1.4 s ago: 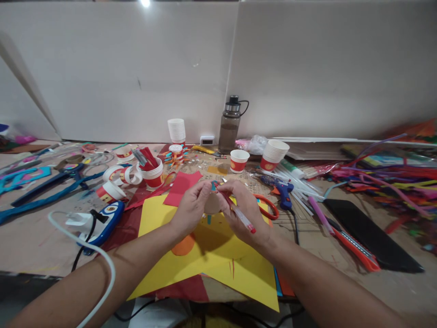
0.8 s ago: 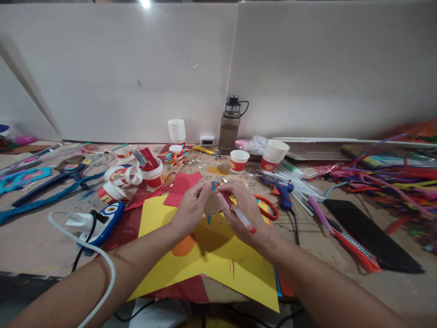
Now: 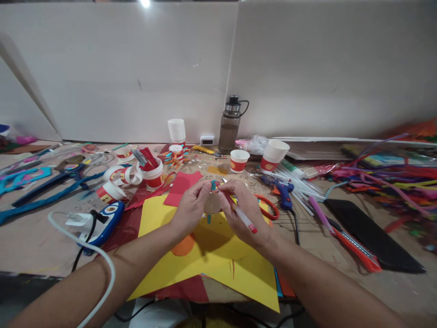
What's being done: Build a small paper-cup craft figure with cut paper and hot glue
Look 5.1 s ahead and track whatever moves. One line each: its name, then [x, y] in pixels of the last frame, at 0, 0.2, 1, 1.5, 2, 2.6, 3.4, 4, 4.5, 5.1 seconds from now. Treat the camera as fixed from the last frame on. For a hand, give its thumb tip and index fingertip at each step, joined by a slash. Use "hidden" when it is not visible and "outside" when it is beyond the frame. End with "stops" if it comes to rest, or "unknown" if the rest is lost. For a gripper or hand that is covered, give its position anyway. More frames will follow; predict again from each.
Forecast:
small paper cup figure with teal strips: [212, 201] [212, 201] [212, 202] [212, 202] [212, 202] [199, 189] [207, 198] [209, 204] [213, 200] [210, 200]
red gel pen: [242, 215] [242, 215] [242, 214] [242, 214] [243, 216] [235, 205] [231, 220] stops
left hand: [211, 184]/[219, 182] [211, 183]/[219, 183] [210, 183]/[219, 182] [210, 183]/[218, 183] [209, 182]/[217, 187] [196, 170]/[201, 175] [215, 184]/[216, 191] [221, 194]/[218, 191] [218, 201]/[215, 192] [210, 192]/[210, 192]
right hand: [219, 194]/[219, 192] [220, 194]/[219, 192] [220, 194]/[219, 192] [219, 193]/[219, 193] [220, 194]/[220, 194] [222, 194]/[215, 192] [231, 198]/[222, 199] [232, 184]/[235, 193] [237, 180]/[238, 188] [240, 188]/[232, 192]

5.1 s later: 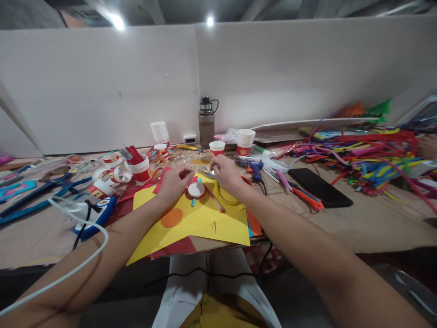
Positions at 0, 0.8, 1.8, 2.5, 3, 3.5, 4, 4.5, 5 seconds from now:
left hand: [193, 173]/[193, 173] [161, 152]/[152, 157] [211, 209]/[211, 212] [215, 218]/[213, 221] [177, 159]/[166, 171] [182, 164]/[173, 174] [204, 194]/[204, 199] [202, 189]/[196, 196] [185, 164]/[181, 166]
right hand: [217, 166]/[211, 170] [214, 165]/[211, 165] [164, 164]/[165, 167] [164, 162]/[167, 164] [186, 189]/[183, 183] [184, 181]/[188, 179] [163, 165]/[162, 166] [167, 151]/[166, 153] [208, 153]/[210, 153]

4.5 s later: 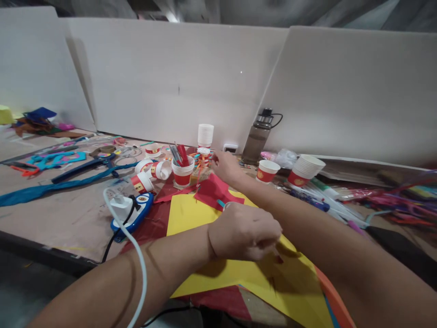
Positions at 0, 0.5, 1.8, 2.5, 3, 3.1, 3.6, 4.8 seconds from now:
red paper strip: hidden [271, 180] [253, 179] [242, 181] [240, 187] [241, 187] [238, 189] [234, 183]
left hand: [276, 236]/[266, 245] [240, 185]/[233, 186] [271, 201]/[263, 199] [263, 207]/[263, 208] [262, 194]/[256, 200] [269, 198]/[262, 206] [272, 209]/[263, 210] [250, 189]/[255, 189]
right hand: [214, 161]/[212, 162] [270, 179]/[273, 180] [265, 200]/[267, 195] [264, 204]/[265, 195] [267, 203]/[266, 195] [265, 203]/[265, 194] [263, 206]/[264, 197] [321, 252]/[299, 268]

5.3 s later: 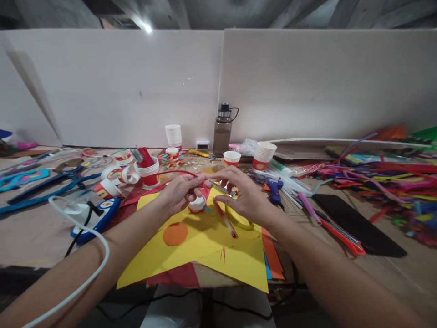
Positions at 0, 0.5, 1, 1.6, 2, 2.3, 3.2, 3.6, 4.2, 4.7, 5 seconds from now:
red paper strip: [184, 173] [199, 183] [213, 189] [219, 198] [214, 205] [215, 205] [215, 204] [216, 202] [217, 193] [218, 182] [214, 178]
left hand: [206, 176]/[208, 183] [199, 174]/[205, 177] [223, 194]/[219, 204] [221, 189]/[226, 200] [227, 196]/[225, 205] [227, 198]/[223, 210] [226, 197]/[223, 209] [226, 197]/[224, 210] [221, 197]/[218, 208] [211, 189]/[209, 193] [203, 176]/[200, 181]
right hand: [215, 197]/[209, 180] [209, 205]/[212, 206] [214, 190]/[221, 190] [217, 187]/[225, 184] [217, 187]/[220, 181] [218, 185]/[219, 185] [219, 184]/[220, 186] [219, 184]/[220, 185] [222, 186]/[220, 188] [230, 178]/[229, 181] [227, 181]/[228, 186]

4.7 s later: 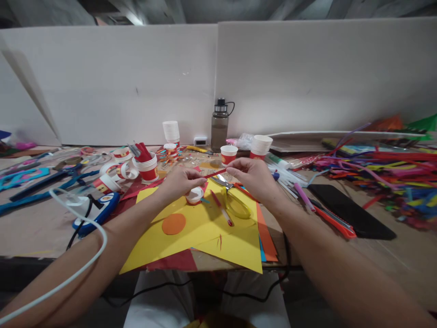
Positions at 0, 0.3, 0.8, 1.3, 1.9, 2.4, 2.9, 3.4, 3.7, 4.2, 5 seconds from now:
red paper strip: [214, 173] [211, 170] [205, 164] [198, 165] [198, 166] [198, 164] [197, 165] [197, 165] [199, 166] [201, 170] [202, 163]
left hand: [208, 181]/[206, 185] [200, 168]/[197, 173] [211, 173]/[207, 176] [210, 170]/[204, 178] [204, 168]/[202, 174] [209, 170]/[206, 177] [205, 167]/[201, 173] [208, 169]/[205, 174] [201, 161]/[203, 164] [192, 154]/[193, 160] [178, 146]/[186, 154]
right hand: [225, 168]/[226, 172] [223, 172]/[225, 177] [215, 177]/[216, 180] [215, 172]/[211, 180] [207, 183]/[209, 179] [211, 178]/[210, 181] [209, 179]/[208, 175] [212, 176]/[210, 179] [213, 175]/[212, 178] [212, 176]/[211, 181] [216, 174]/[217, 178]

